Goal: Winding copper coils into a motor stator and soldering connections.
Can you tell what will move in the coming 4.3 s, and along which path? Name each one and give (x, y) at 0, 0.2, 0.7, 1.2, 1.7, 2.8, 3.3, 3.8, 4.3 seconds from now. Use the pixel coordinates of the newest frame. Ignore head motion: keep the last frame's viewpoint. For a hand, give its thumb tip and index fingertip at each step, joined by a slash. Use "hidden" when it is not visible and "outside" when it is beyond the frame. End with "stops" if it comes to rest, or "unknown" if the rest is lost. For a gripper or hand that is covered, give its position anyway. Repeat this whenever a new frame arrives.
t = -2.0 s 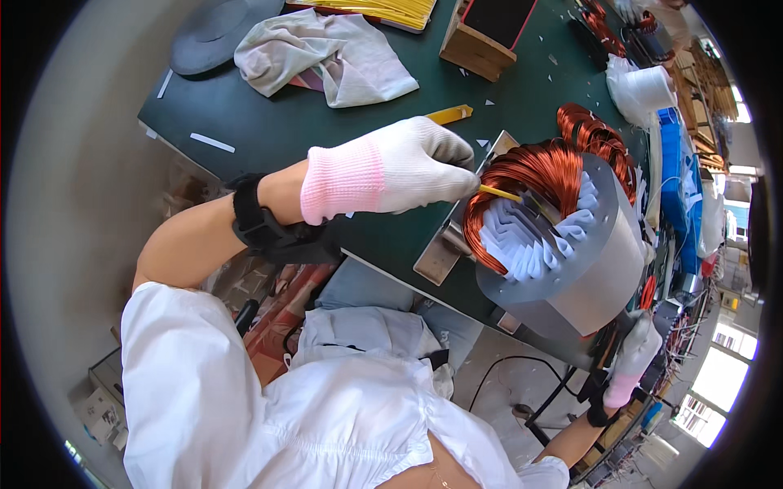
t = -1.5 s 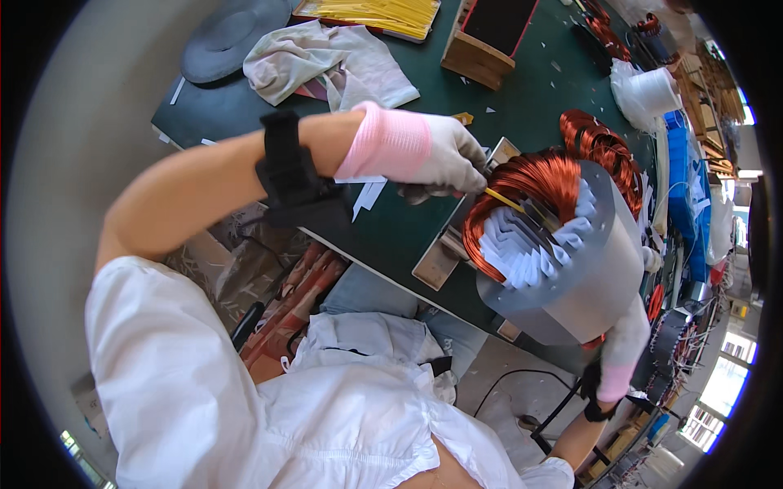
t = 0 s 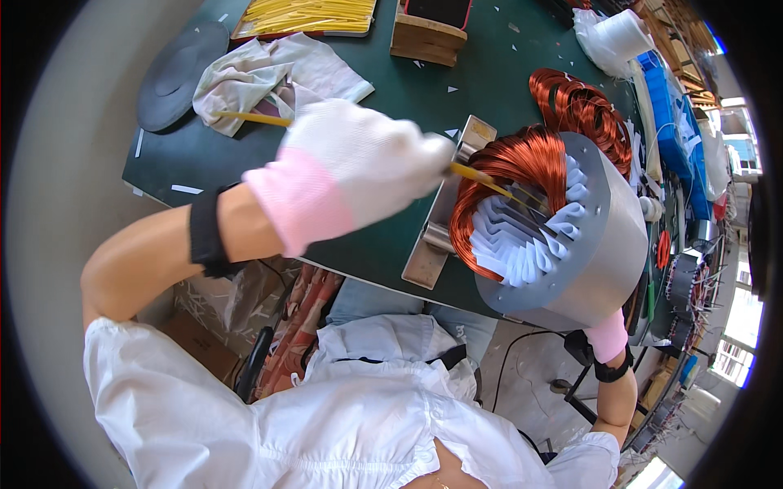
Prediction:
flat yellow pushing tool: (357, 142) (390, 148) (390, 192) (448, 109) (529, 184) stops
thin yellow slot wedge: (499, 189) (515, 201) hidden hidden hidden hidden hidden hidden hidden
copper wire coil: hidden hidden (624, 282) (624, 282) (605, 278) (641, 325) (660, 324) (638, 341) (634, 356)
left hand: (428, 174)/(410, 161) (451, 193)/(442, 178) (437, 191)/(428, 178) (389, 123)/(401, 93) (423, 169)/(431, 132) (605, 330)/(638, 330) (616, 314)/(614, 318) (623, 281)/(640, 277) (626, 317)/(629, 306)
right hand: (571, 286)/(572, 265) (567, 283)/(566, 261) (554, 280)/(555, 252) (625, 269)/(629, 244) (606, 270)/(616, 250) (642, 307)/(633, 317) (667, 322)/(658, 319) (651, 318)/(628, 325) (655, 348)/(635, 364)

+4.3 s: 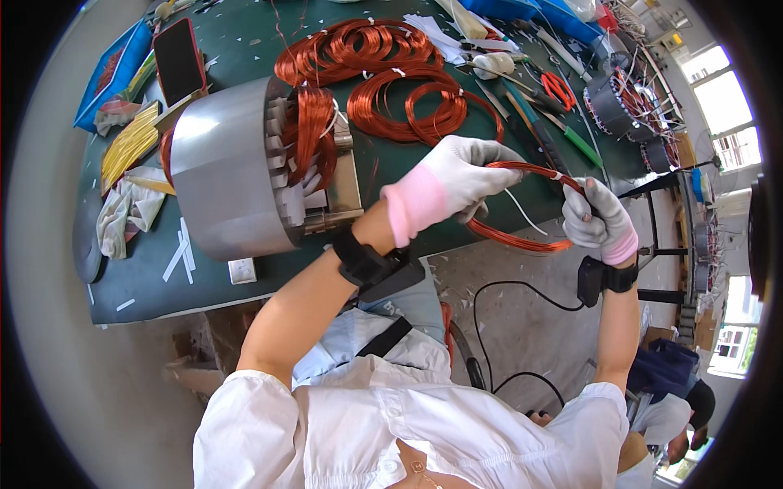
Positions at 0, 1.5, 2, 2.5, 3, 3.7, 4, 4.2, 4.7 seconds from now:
copper wire coil: (524, 207) (632, 39) (586, 28) (550, 77) (658, 69) (503, 57) (414, 108) (380, 149) (368, 168)
left hand: (513, 174)/(517, 163) outside outside/(501, 14) outside/(496, 36) outside/(537, 26) (478, 6)/(454, 10) (341, 98)/(338, 101) (307, 97)/(310, 107) (162, 209)/(168, 188)
right hand: (589, 178)/(581, 214) (558, 54)/(562, 22) (559, 65)/(555, 33) (556, 77)/(559, 78) (368, 111)/(357, 86) (398, 85)/(476, 26) (405, 165)/(425, 88) (362, 208)/(366, 114) (334, 220)/(364, 137)

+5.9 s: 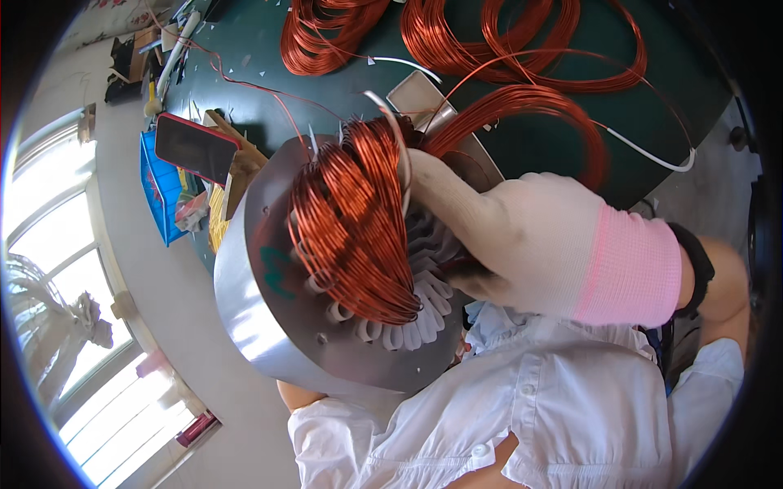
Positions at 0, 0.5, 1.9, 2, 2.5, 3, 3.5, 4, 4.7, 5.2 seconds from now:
steel motor stator with copper windings: (336, 263) (336, 263) (336, 263) (336, 263) (342, 250) (366, 237) (354, 261) (375, 221) (434, 107) (425, 117)
copper wire coil: (520, 141) (451, 173) (461, 174) (464, 173) (454, 160) (466, 101) (449, 109) hidden hidden hidden
left hand: (304, 268)/(291, 248) (301, 287)/(282, 268) (352, 296)/(336, 278) (352, 295)/(335, 278) (349, 275)/(325, 249) (362, 265)/(322, 235) (288, 248)/(330, 263) (310, 247)/(354, 237) (369, 236)/(349, 203) (340, 219)/(331, 198)
right hand: (476, 262)/(419, 194) (526, 244)/(518, 232) (476, 213)/(443, 192) (470, 216)/(444, 196) (439, 155)/(455, 97) (508, 49)/(454, 46) (461, 112)/(453, 72) (523, 97)/(496, 56) (610, 2)/outside (610, 9)/outside

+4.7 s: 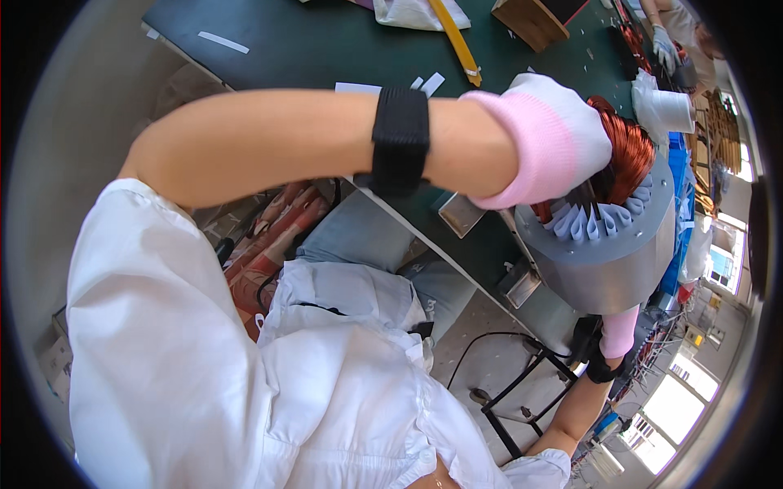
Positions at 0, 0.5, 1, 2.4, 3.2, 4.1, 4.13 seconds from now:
steel motor stator with copper windings: (599, 226) (598, 222) (598, 225) (512, 161) (588, 241) (578, 253) (587, 269)
left hand: (535, 176)/(552, 159) (545, 149)/(556, 144) (556, 139)/(575, 136) (521, 130)/(531, 121) (552, 159)/(562, 155) (550, 182)/(576, 165) (552, 182)/(580, 165)
right hand: (600, 287)/(609, 267) (600, 287)/(606, 267) (596, 289)/(603, 269) (580, 320)/(591, 318) (601, 323)/(607, 292) (578, 313)/(588, 285) (577, 319)/(589, 288)

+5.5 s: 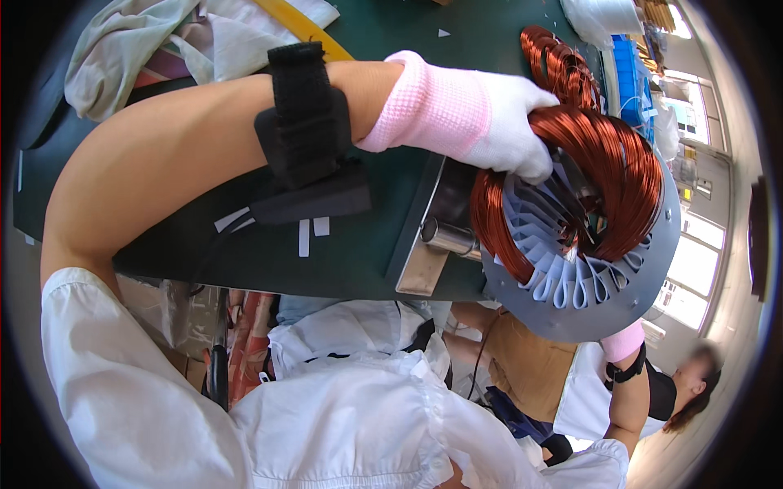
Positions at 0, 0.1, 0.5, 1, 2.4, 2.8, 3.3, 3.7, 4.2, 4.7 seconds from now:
steel motor stator with copper windings: (577, 226) (577, 225) (576, 229) (586, 224) (558, 172) stops
large soldering iron: hidden hidden hidden hidden hidden (595, 283) (595, 283) (595, 283) (591, 308) (598, 322)
left hand: (523, 166)/(540, 141) (528, 165)/(545, 141) (525, 166)/(540, 138) (524, 168)/(542, 146) (193, 179)/(178, 150) (278, 212)/(264, 198) (590, 289)/(581, 278) (579, 329)/(572, 320) (568, 315)/(558, 303) (580, 309)/(570, 302)
right hand: (582, 281)/(579, 263) (591, 296)/(589, 279) (578, 276)/(580, 259) (591, 289)/(595, 278) (511, 247)/(520, 245) (529, 281)/(521, 281) (580, 312)/(576, 308) (619, 346)/(616, 341) (590, 334)/(596, 336) (597, 337)/(590, 340)

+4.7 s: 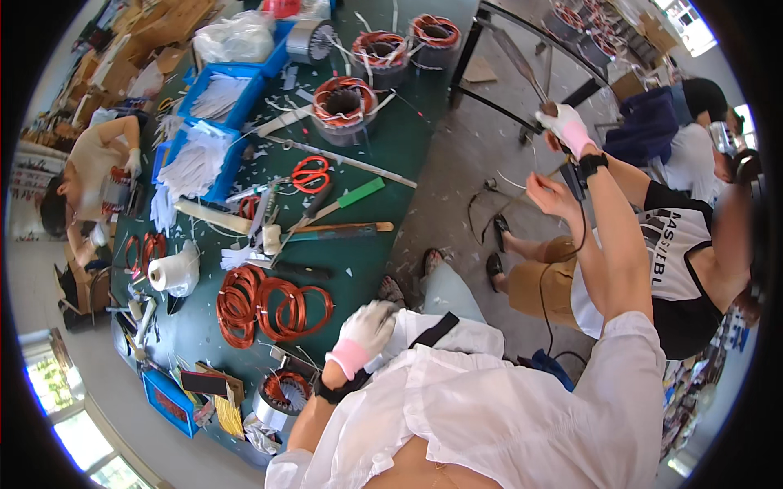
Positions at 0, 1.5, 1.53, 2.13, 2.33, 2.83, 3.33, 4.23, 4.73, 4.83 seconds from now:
large soldering iron: (526, 73) (457, 127) (458, 127) (462, 128) (466, 124) (464, 134) (464, 134) (462, 138) stops
thin solder wire: hidden (368, 144) (368, 143) (383, 118) (389, 116) (397, 128) stops
left hand: (391, 318)/(392, 309) (332, 145)/(336, 143) (333, 144)/(337, 142) (344, 129)/(343, 130) (364, 122)/(364, 122) (378, 133)/(381, 129) stops
right hand: (534, 113)/(540, 118) (494, 153)/(500, 148) (494, 154)/(500, 150) (499, 147)/(502, 140) (505, 138)/(506, 129) (507, 135)/(507, 124) (506, 135)/(506, 123) (504, 141)/(504, 129) (500, 146)/(501, 136) (500, 146)/(501, 138)

